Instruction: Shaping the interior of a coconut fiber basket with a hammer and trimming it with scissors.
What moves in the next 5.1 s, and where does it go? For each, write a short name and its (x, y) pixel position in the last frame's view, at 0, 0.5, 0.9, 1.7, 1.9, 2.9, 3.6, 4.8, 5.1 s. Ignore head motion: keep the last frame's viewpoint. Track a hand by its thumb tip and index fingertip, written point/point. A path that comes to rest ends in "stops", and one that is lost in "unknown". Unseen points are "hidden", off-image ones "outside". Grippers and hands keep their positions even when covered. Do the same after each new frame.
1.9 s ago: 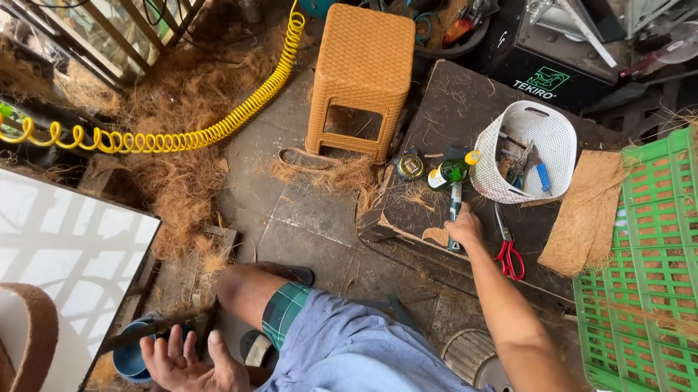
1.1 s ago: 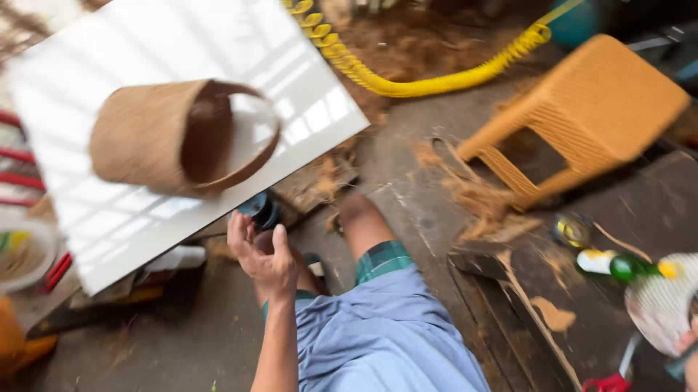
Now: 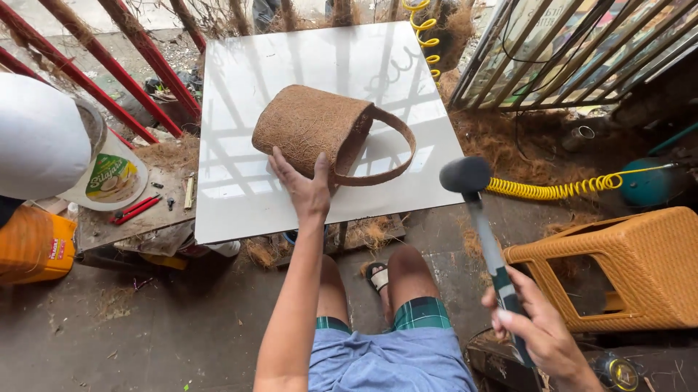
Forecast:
black rubber mallet: (485, 240) (414, 265) (377, 233) (363, 207) (353, 211) (349, 207) (366, 205) (381, 198) (387, 195)
coconut fiber basket: (321, 133) (326, 143) (334, 145) (325, 143) (319, 143) (325, 146) (344, 140) (337, 140) (343, 137)
left hand: (322, 154)/(272, 149) (309, 162)/(270, 147) (306, 163)/(277, 144) (314, 188)/(299, 156) (308, 197)/(291, 161) (318, 222)/(289, 184) (314, 190)/(292, 162) (315, 186)/(288, 162) (336, 179)/(310, 165)
right hand: (501, 314)/(493, 271) (440, 310)/(427, 290) (399, 268)/(386, 258) (392, 264)/(386, 229) (384, 268)/(378, 233) (382, 259)/(375, 226) (401, 253)/(393, 228) (405, 248)/(402, 216) (413, 247)/(406, 215)

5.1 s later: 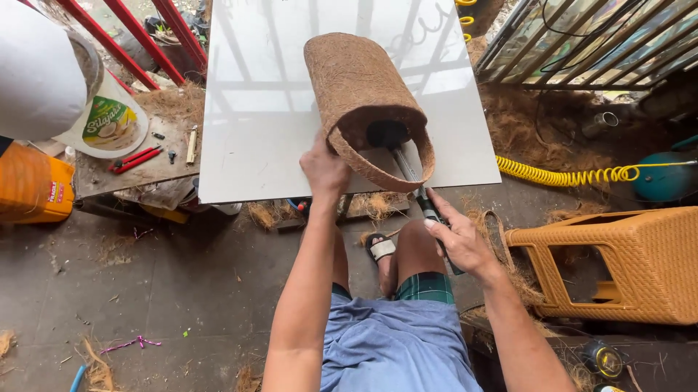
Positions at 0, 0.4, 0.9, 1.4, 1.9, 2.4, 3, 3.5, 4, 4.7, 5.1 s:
black rubber mallet: (407, 167) (386, 194) (364, 168) (372, 244) (476, 245) (408, 175) (406, 178) (405, 183) (385, 189) (390, 179) (395, 184)
coconut fiber basket: (364, 98) (322, 101) (315, 111) (328, 103) (355, 102) (365, 102) (365, 99) (383, 100) (372, 106) stops
left hand: (352, 145)/(326, 127) (306, 149)/(288, 124) (304, 161)/(285, 137) (316, 139)/(288, 114) (315, 129)/(337, 93) (324, 120)/(344, 88) (327, 116)/(338, 86) (335, 143)/(343, 110) (326, 142)/(338, 113) (325, 148)/(342, 112) (327, 167)/(322, 123)
right hand: (430, 223)/(425, 189) (400, 233)/(400, 200) (382, 235)/(383, 200) (395, 309)/(385, 264) (488, 302)/(477, 290) (423, 219)/(420, 180) (423, 212)/(412, 174) (417, 236)/(420, 186) (395, 236)/(396, 203) (402, 228)/(408, 201) (412, 223)/(411, 209)

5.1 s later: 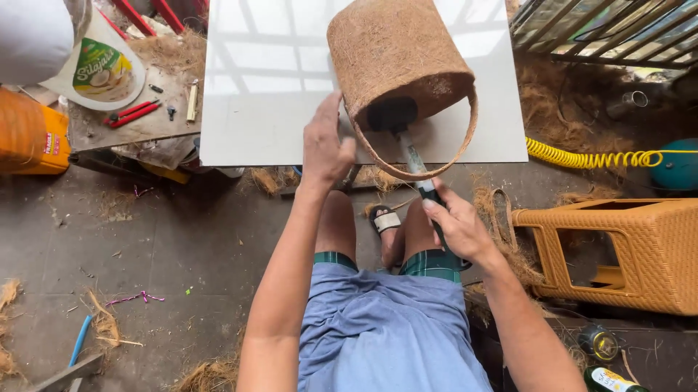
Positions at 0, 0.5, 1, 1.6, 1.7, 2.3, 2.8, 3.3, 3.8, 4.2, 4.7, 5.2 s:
black rubber mallet: (413, 159) (434, 154) (420, 146) (406, 145) (405, 159) (428, 150) (439, 175) (424, 172) (412, 201) (443, 304) (408, 158) (385, 164)
coconut fiber basket: (399, 65) (408, 61) (375, 69) (373, 65) (379, 66) (377, 65) (442, 69) (439, 75) (428, 68) (383, 78) (390, 78) (387, 85)
left hand: (341, 137)/(338, 86) (360, 113)/(340, 70) (336, 125)/(320, 92) (333, 126)/(318, 94) (335, 124)/(325, 93) (339, 126)/(320, 90) (398, 82)/(401, 47) (390, 88)/(397, 56) (381, 77)/(384, 46) (333, 69)/(351, 31) (341, 73)/(348, 43) (339, 81)/(342, 53)
right hand: (429, 203)/(427, 187) (438, 211)/(447, 173) (424, 206)/(439, 168) (413, 199)/(422, 170) (410, 205)/(419, 188) (438, 201)/(446, 167) (439, 217)/(435, 202) (424, 203)/(422, 215) (417, 238)/(403, 220) (472, 353)/(448, 321) (421, 211)/(426, 169) (406, 209)/(400, 172)

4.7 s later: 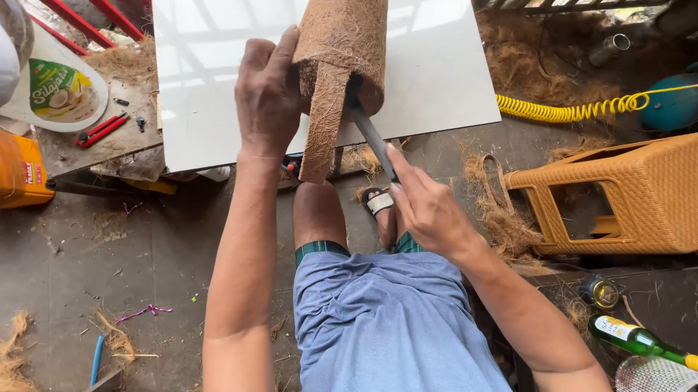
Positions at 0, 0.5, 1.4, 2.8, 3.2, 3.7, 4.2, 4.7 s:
black rubber mallet: (372, 137) (354, 146) (371, 143) (376, 154) (378, 148) (383, 160) (384, 184) (387, 156)
coconut fiber basket: (341, 57) (340, 64) (340, 67) (367, 74) (368, 67) (363, 75) (315, 66) (325, 74)
left hand: (290, 58)/(290, 25) (291, 68)/(285, 37) (292, 90)/(279, 52) (276, 106)/(268, 69) (336, 128)/(291, 99) (308, 122)/(286, 96) (283, 115)/(247, 96) (297, 146)/(292, 126)
right hand: (393, 189)/(391, 145) (383, 190)/(369, 153) (393, 187)/(386, 145) (396, 186)/(387, 150) (401, 183)/(391, 149) (404, 205)/(397, 168) (397, 226)/(387, 195) (399, 184)/(397, 169)

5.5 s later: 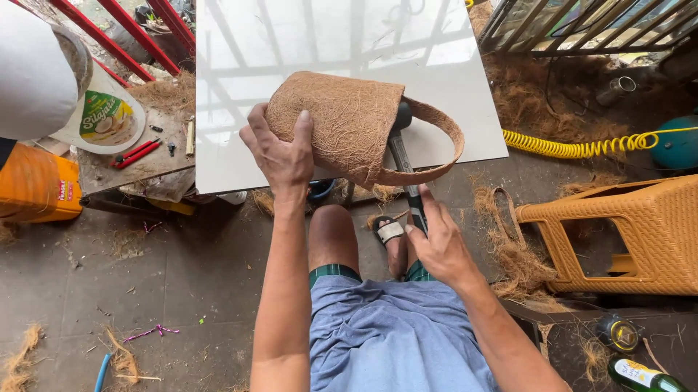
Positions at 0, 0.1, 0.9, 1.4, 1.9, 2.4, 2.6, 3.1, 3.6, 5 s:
black rubber mallet: (402, 161) (401, 160) (407, 172) (411, 184) (418, 180) (423, 197) (433, 214) (459, 258) (442, 249) (471, 230)
coconut fiber basket: (344, 125) (344, 126) (346, 126) (346, 121) (343, 116) (343, 121) (333, 121) (325, 139) (321, 144) (299, 98)
left hand: (306, 114)/(268, 103) (307, 112)/(270, 102) (309, 115)/(276, 106) (311, 120)/(274, 110) (302, 115)/(254, 100) (382, 137)/(409, 90) (362, 141)/(386, 110) (320, 202)/(320, 174) (288, 237)/(261, 222) (292, 155)/(235, 100)
right hand: (413, 226)/(421, 185) (410, 223)/(417, 182) (422, 232)/(420, 197) (436, 247)/(429, 205) (437, 238)/(432, 199) (435, 247)/(439, 205) (452, 273)/(456, 227) (479, 318)/(484, 267) (454, 306)/(460, 257) (475, 289)/(483, 237)

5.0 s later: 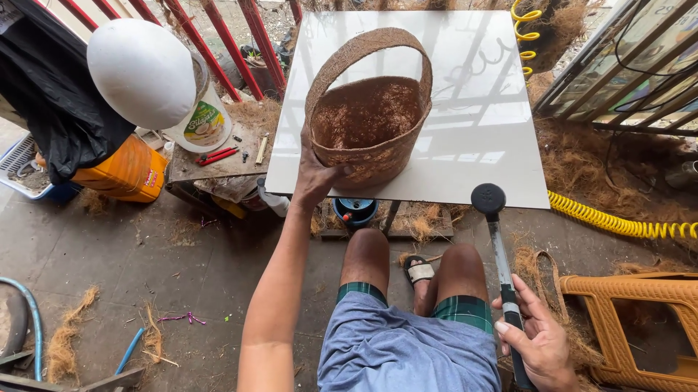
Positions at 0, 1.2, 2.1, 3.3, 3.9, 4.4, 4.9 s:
black rubber mallet: (502, 267) (506, 237) (460, 265) (394, 217) (405, 208) (399, 205) (411, 203)
coconut fiber basket: (365, 125) (357, 143) (356, 130) (371, 138) stops
left hand: (352, 166)/(316, 119) (362, 172)/(383, 141) (327, 143)/(341, 114) (349, 206)/(338, 172) (353, 179)/(328, 164) stops
right hand: (499, 325)/(514, 276) (512, 286)/(520, 249) (467, 316)/(474, 269) (409, 241)/(401, 235) (415, 261)/(421, 223) (411, 260)/(414, 229) (420, 262)/(424, 224)

